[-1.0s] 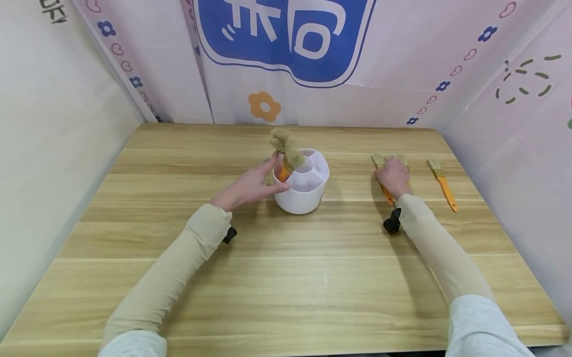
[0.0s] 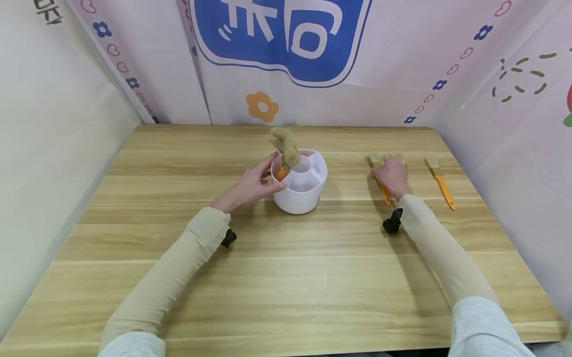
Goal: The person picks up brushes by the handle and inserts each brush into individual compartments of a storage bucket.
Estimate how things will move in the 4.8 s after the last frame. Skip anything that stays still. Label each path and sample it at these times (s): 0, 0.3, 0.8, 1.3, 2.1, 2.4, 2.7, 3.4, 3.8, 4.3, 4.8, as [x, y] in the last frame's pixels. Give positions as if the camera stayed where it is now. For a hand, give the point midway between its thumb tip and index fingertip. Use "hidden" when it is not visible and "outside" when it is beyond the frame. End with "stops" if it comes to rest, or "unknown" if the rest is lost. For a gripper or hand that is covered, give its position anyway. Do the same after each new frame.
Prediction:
orange-handled paintbrush: [379, 180] [382, 177] [370, 161] [339, 147] [305, 158] [296, 170] [293, 175] [302, 183] [308, 185] stops
orange-handled paintbrush: [388, 159] [388, 159] [388, 159] [388, 159] [388, 159] [388, 159] [388, 159] [388, 159] [388, 159] [388, 159] [394, 179]
right hand: [371, 173] [371, 168] [359, 152] [330, 137] [299, 157] [292, 168] [285, 176] [289, 186] [304, 184] [364, 176] [385, 176]

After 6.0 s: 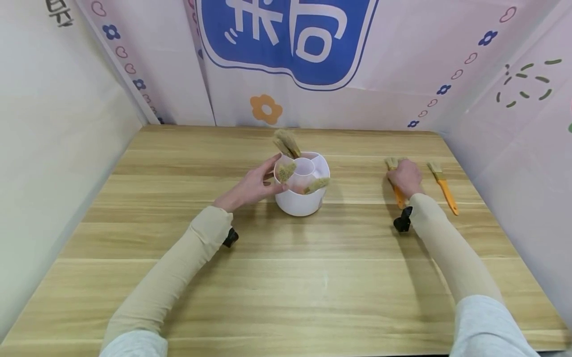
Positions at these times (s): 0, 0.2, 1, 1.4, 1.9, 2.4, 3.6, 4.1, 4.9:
orange-handled paintbrush: [396, 182] [395, 182] [372, 167] [360, 149] [350, 141] hidden [323, 176] [318, 177] [282, 166]
right hand: [387, 175] [385, 174] [361, 156] [351, 141] [344, 133] unknown

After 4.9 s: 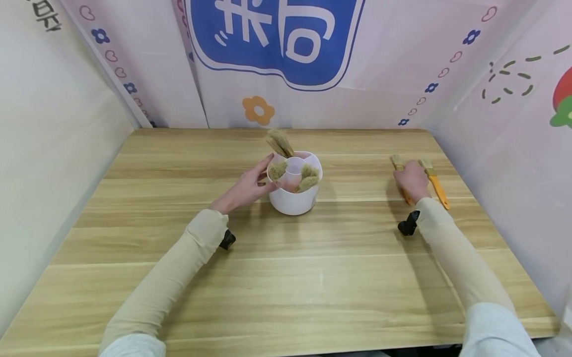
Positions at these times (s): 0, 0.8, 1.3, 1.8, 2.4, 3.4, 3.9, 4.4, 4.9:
orange-handled paintbrush: [402, 178] [403, 182] [403, 182] [404, 181] [381, 156] [338, 135] [296, 153] [288, 163] [285, 163]
left hand: [270, 168] [260, 167] [272, 179] stops
right hand: [390, 176] [396, 181] [393, 180] [393, 175] [374, 149] [333, 132] [294, 149] [287, 159] [327, 155]

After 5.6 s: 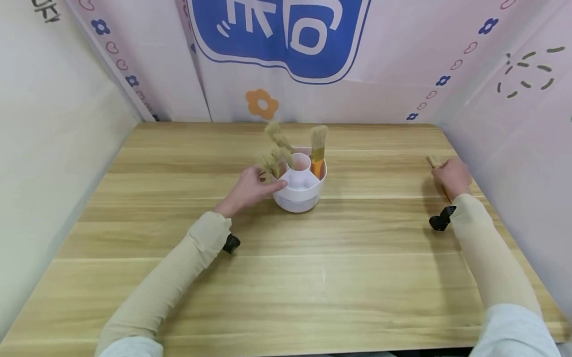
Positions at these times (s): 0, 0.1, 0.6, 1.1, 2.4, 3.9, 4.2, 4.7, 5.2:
orange-handled paintbrush: [441, 178] [441, 177] [439, 173] [439, 179] [382, 155] [330, 128] [311, 143] [301, 152] [293, 156]

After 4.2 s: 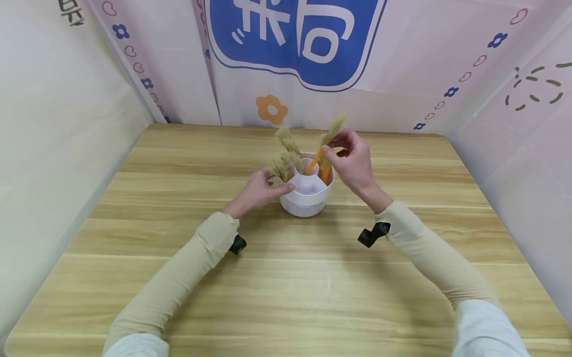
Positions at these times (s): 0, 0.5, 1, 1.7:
orange-handled paintbrush: [324, 148] [314, 156] [306, 160] [304, 162]
right hand: [318, 143] [307, 157] [303, 163] [299, 166]

